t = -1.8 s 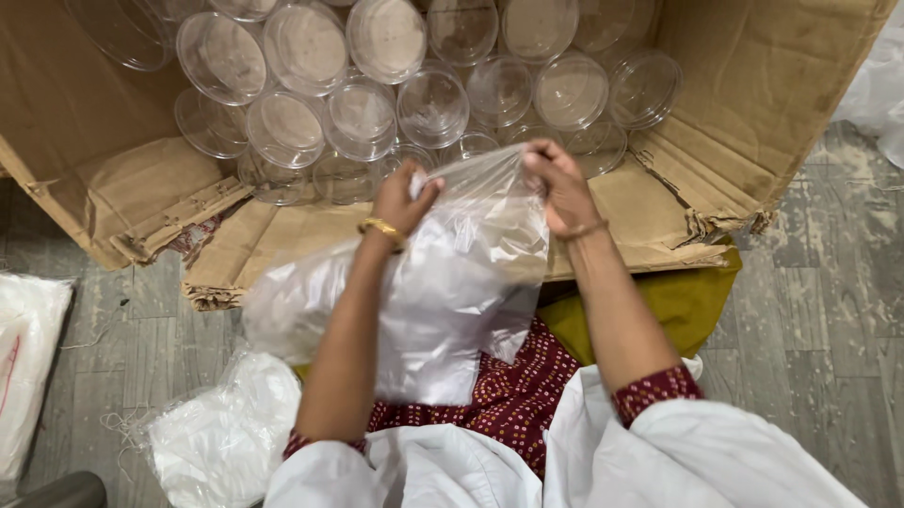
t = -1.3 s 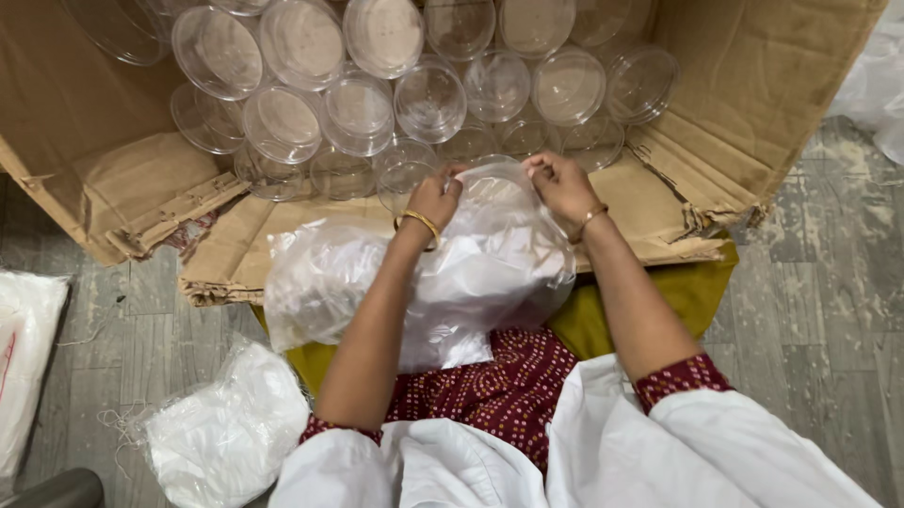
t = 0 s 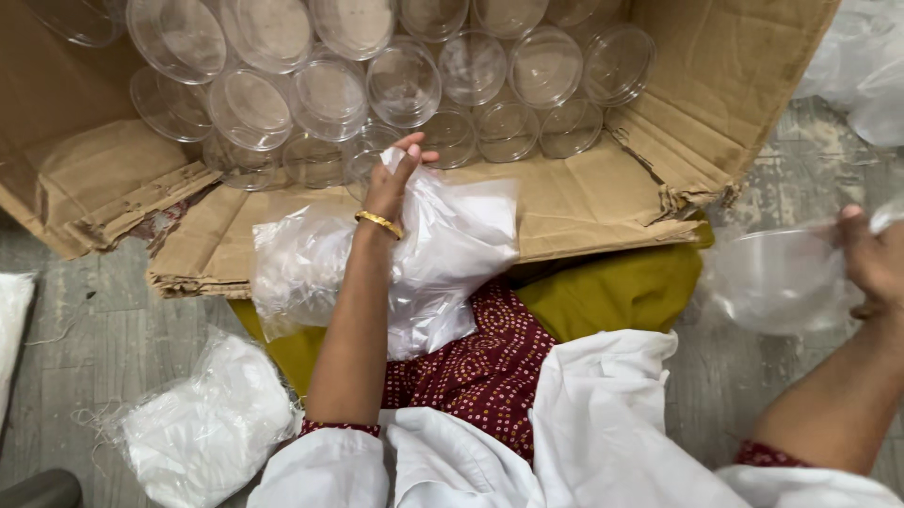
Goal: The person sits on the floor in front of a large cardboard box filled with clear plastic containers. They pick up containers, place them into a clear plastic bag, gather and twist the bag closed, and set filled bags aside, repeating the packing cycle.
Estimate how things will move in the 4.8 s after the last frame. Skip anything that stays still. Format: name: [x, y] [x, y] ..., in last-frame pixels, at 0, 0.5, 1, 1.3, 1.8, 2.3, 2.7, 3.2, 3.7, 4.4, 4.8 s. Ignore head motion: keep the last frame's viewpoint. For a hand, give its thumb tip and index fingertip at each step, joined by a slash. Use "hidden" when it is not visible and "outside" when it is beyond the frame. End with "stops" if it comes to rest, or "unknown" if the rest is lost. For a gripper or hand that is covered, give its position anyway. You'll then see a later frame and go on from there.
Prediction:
bunch of clear plastic bags: [449, 240] [451, 234] [456, 241] [456, 245] [420, 253] [416, 257] [444, 260] [423, 259] [369, 178] [368, 199] [382, 228]
clear plastic bag: [784, 275] [849, 98] hidden hidden hidden hidden hidden hidden hidden hidden hidden
clear round plastic container: [777, 279] [837, 112] hidden hidden hidden hidden hidden hidden hidden hidden hidden
clear plastic bag: hidden hidden hidden hidden [438, 216] [411, 208] [467, 216] [450, 214] [725, 230] hidden hidden
clear round plastic container: [376, 155] [376, 155] [376, 155] [376, 155] [376, 155] [376, 155] [436, 172] [435, 204] [707, 252] hidden hidden
clear round plastic container: [250, 109] [250, 109] [250, 109] [250, 109] [250, 109] [250, 109] [250, 109] [250, 109] [256, 103] [261, 107] [266, 139]
left hand: [418, 147]/[423, 132] [425, 156]/[434, 145] [444, 164]/[449, 163] [442, 161]/[440, 162] [398, 150]/[408, 165] [353, 146]/[339, 126] [415, 142]/[418, 146] [405, 140]/[401, 152] [260, 133]/[229, 53] [265, 119]/[208, 97] [274, 163]/[236, 145]
right hand: [843, 198]/[818, 230] outside [476, 180]/[473, 175] [470, 182]/[469, 179] [474, 160]/[471, 174] [417, 108]/[416, 114] [464, 141]/[458, 144] [458, 143]/[434, 166] [735, 164]/[752, 133] unknown

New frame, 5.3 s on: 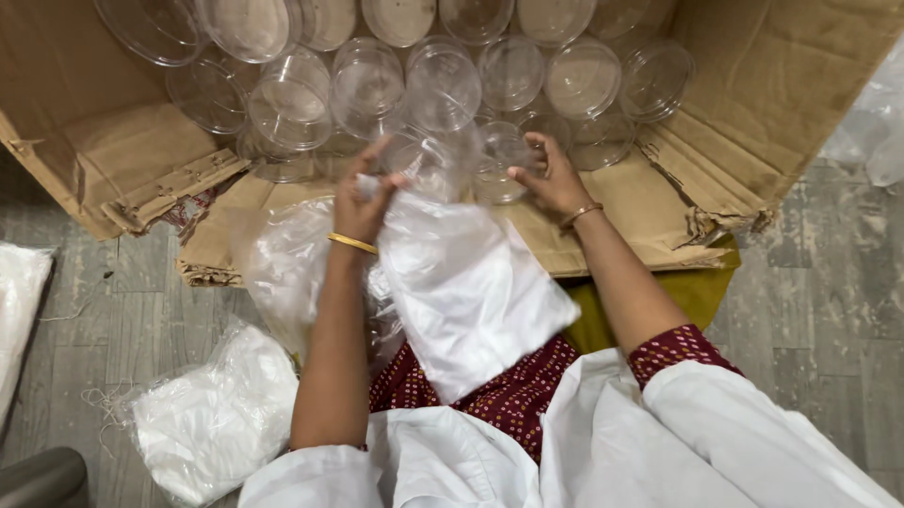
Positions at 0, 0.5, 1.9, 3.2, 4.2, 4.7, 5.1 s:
bunch of clear plastic bags: [466, 282] [492, 275] [483, 282] [492, 271] [431, 263] [452, 270] [470, 260]
clear plastic bag: hidden hidden [486, 247] [498, 194] [844, 290] [885, 125] hidden
clear round plastic container: [501, 162] [521, 183] [480, 197] [495, 159] [823, 297] hidden hidden
clear round plastic container: [441, 92] [441, 92] [441, 92] [441, 92] [441, 92] [491, 156] [489, 149]
left hand: [400, 175]/[381, 138] [445, 177]/[438, 146] [447, 184]/[453, 179] [455, 139]/[458, 122] [402, 155]/[364, 163] [468, 187]/[455, 130] [447, 160]/[442, 131]
right hand: [506, 168]/[523, 129] [541, 134]/[529, 127] [502, 182]/[492, 181] [528, 112]/[518, 105] [885, 200]/[856, 198] unknown

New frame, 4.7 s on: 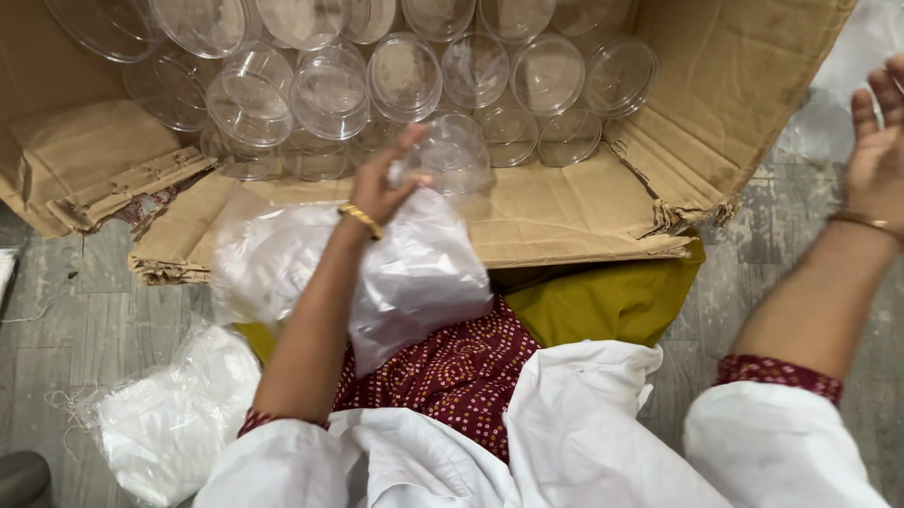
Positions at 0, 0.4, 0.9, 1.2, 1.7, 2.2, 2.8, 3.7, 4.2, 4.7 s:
bunch of clear plastic bags: [417, 268] [435, 258] [438, 262] [436, 262] [437, 264] [436, 283] [448, 250] [429, 242] [450, 242] [459, 240]
clear round plastic container: [452, 152] [449, 145] [449, 145] [449, 145] [449, 145] [449, 145] [469, 150] [500, 278] [766, 219] [834, 124]
clear plastic bag: hidden hidden hidden hidden [445, 236] [457, 235] [480, 197] [500, 265] [782, 222] [840, 126]
left hand: [431, 184]/[418, 127] [408, 157]/[405, 127] [431, 188]/[430, 149] [431, 186]/[430, 151] [423, 173]/[414, 182] [406, 173]/[411, 190] [433, 127]/[440, 125] [455, 138]/[459, 132] [440, 166]/[441, 150] [436, 163]/[444, 153]

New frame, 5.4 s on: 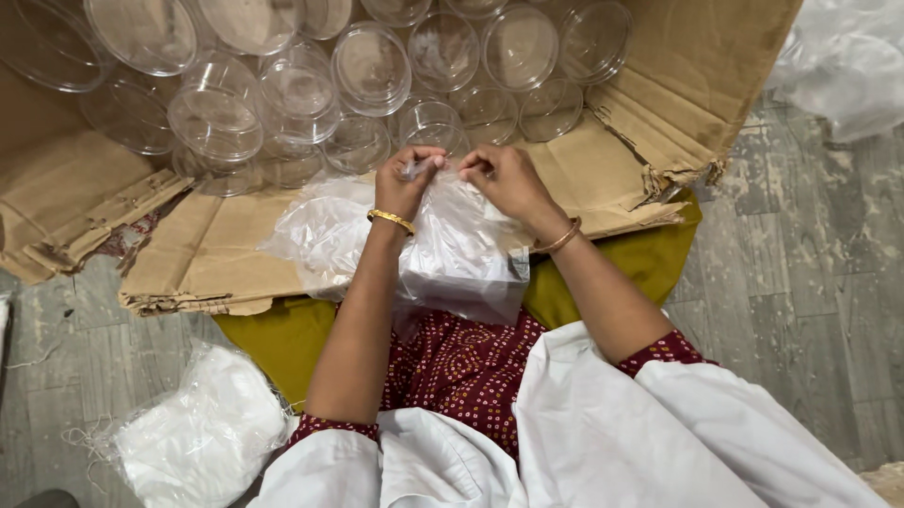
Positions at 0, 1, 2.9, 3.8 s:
bunch of clear plastic bags: [459, 247] [462, 214] [370, 242] [394, 238]
clear round plastic container: [428, 131] [449, 146] hidden hidden
clear plastic bag: [463, 219] [503, 184] [798, 101] hidden
clear round plastic container: hidden hidden [446, 57] [429, 64]
clear round plastic container: hidden hidden [355, 140] [414, 151]
left hand: [445, 155]/[445, 150] [416, 131]/[411, 111] [360, 177]/[348, 200] [402, 159]/[382, 133]
right hand: [462, 174]/[465, 165] [463, 137]/[467, 117] [887, 31]/[897, 4] [453, 98]/[420, 24]

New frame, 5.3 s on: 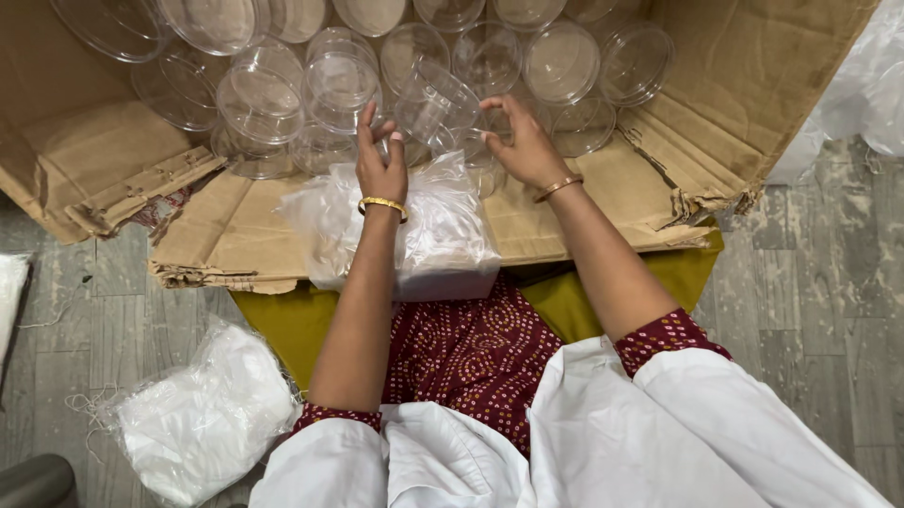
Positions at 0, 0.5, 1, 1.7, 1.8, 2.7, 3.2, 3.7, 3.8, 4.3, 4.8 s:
bunch of clear plastic bags: [431, 233] [438, 230] [443, 231] [438, 241] [446, 241] [455, 213] [438, 228] [418, 223] [444, 220] [452, 221] [457, 224]
clear round plastic container: [438, 106] [467, 115] [467, 115] [467, 115] [467, 115] [471, 121] [470, 131] [458, 283] [499, 297] [821, 138] hidden
clear plastic bag: hidden hidden [458, 203] [462, 200] [468, 214] [476, 150] [479, 96] [460, 262] [501, 277] [836, 138] hidden
left hand: [400, 126]/[387, 102] [406, 110]/[421, 106] [436, 128]/[443, 122] [434, 139]/[445, 148] [421, 133]/[431, 151] [435, 117]/[430, 131] [440, 135]/[428, 117] [488, 118]/[482, 108] [493, 134]/[494, 117] [428, 111]/[434, 100] [417, 111]/[454, 128]
right hand: [481, 139]/[482, 102] [500, 117]/[501, 82] [473, 144]/[471, 140] [492, 132]/[487, 140] [495, 143]/[495, 161] [483, 96]/[479, 95] [501, 105]/[481, 107] [465, 218]/[457, 235] [522, 228]/[510, 252] outside/[902, 128] [554, 149]/[546, 127]

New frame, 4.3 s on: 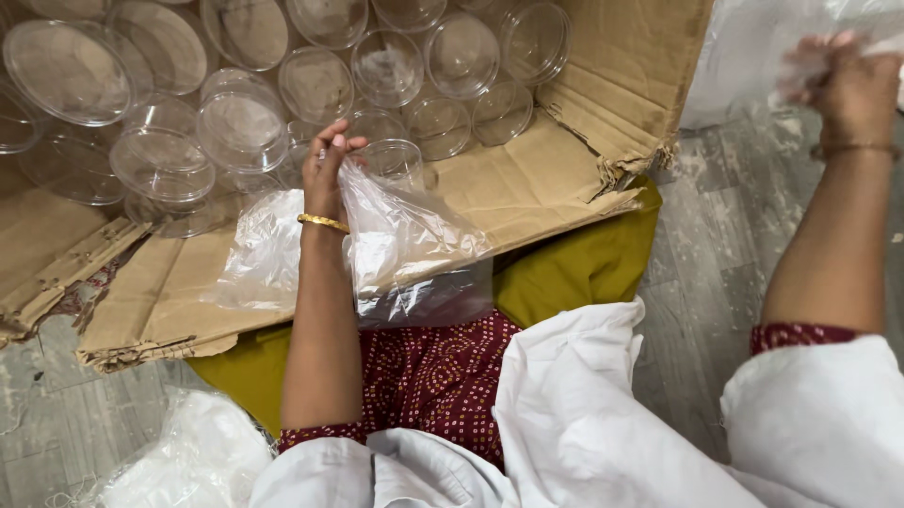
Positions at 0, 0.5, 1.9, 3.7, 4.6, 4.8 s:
bunch of clear plastic bags: [395, 233] [400, 235] [338, 239] [347, 227] [331, 236] [329, 237]
clear plastic bag: hidden hidden [420, 211] [775, 28] hidden hidden
left hand: [340, 130]/[346, 116] [328, 132]/[374, 140] [363, 158]/[355, 151] [300, 141]/[338, 141] [350, 163]/[357, 154] [343, 150]/[348, 153]
right hand: [835, 24]/[807, 44] [467, 142]/[456, 121] [419, 137]/[421, 137] outside [391, 171]/[388, 174] [374, 180]/[373, 177]

